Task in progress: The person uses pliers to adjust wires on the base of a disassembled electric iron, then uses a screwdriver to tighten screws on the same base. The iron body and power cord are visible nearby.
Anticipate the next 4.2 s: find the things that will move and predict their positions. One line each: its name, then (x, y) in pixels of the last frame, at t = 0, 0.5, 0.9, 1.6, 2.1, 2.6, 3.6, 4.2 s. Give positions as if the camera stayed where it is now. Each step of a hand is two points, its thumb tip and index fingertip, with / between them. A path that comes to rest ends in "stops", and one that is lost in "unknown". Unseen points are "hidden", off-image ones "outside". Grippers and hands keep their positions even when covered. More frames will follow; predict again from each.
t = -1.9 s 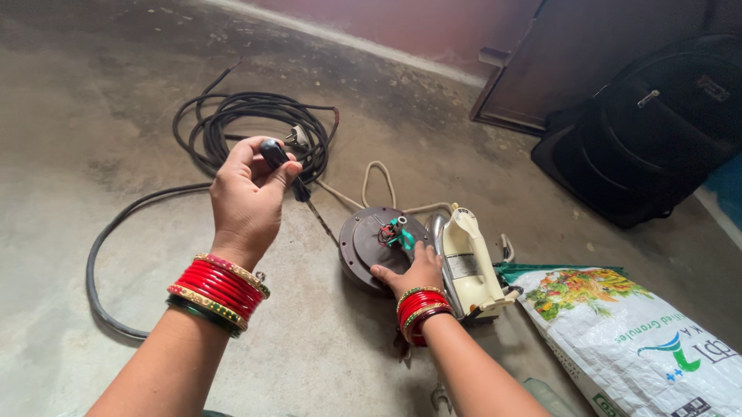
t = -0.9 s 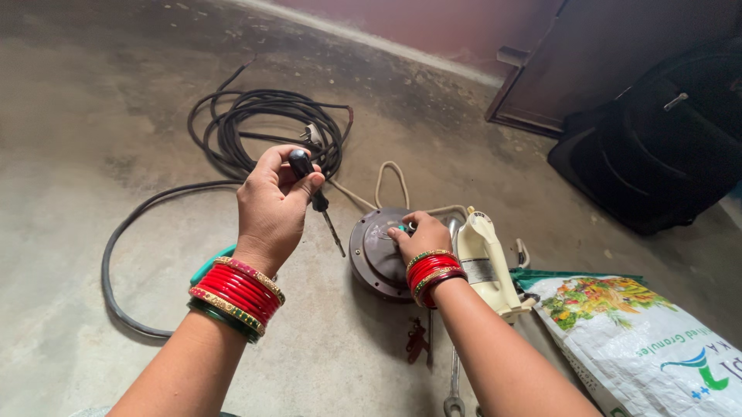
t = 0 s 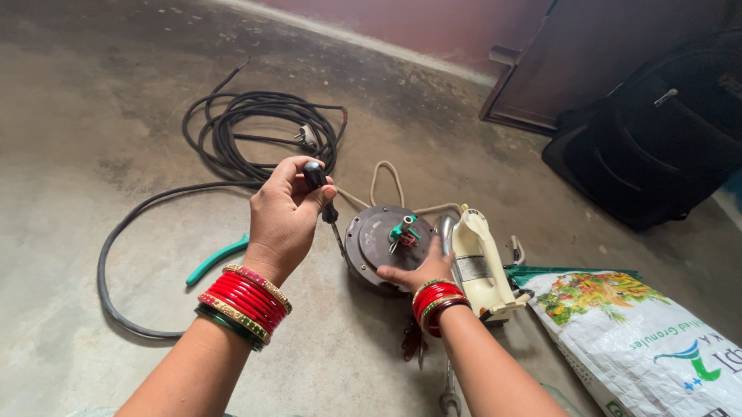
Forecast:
black-handled screwdriver: (328, 211) (326, 204) (294, 191) (279, 199) (278, 200) (288, 204) (267, 204) hidden
round grey motor housing with wires: (390, 247) (375, 245) (333, 240) (335, 239) (337, 234) (337, 236) (327, 234) (324, 233)
left hand: (329, 187)/(321, 169) (332, 180)/(323, 161) (293, 165)/(282, 144) (275, 170)/(265, 152) (277, 173)/(265, 153) (280, 186)/(284, 140) (251, 180)/(253, 154) (255, 156)/(264, 207)
right hand: (380, 276)/(442, 239) (376, 280)/(419, 219) (333, 275)/(384, 209) (324, 284)/(377, 219) (317, 278)/(376, 218) (317, 278)/(377, 218) (308, 278)/(367, 217) (302, 280)/(363, 217)

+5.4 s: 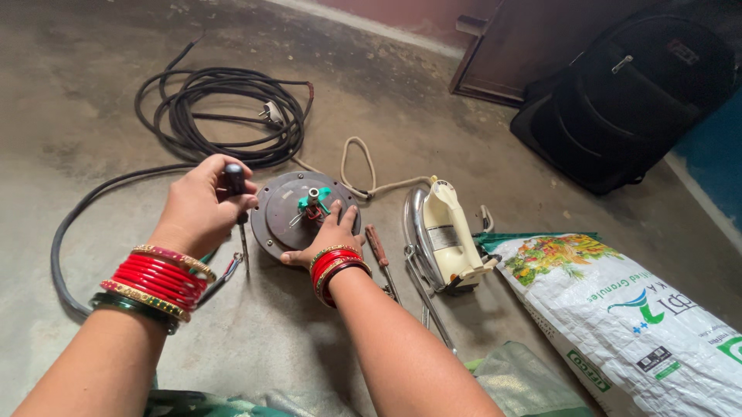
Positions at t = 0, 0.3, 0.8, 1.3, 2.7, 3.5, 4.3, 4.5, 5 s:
black-handled screwdriver: (240, 214) (219, 202) (216, 190) (221, 190) (229, 187) (236, 184) (237, 185) (224, 180) (238, 183)
left hand: (248, 197)/(247, 177) (219, 179)/(199, 161) (203, 158)/(189, 143) (215, 161)/(200, 144) (224, 150)/(215, 129) (222, 161)/(238, 131) (222, 170)/(230, 132) (206, 149)/(198, 119) (238, 171)/(239, 127)

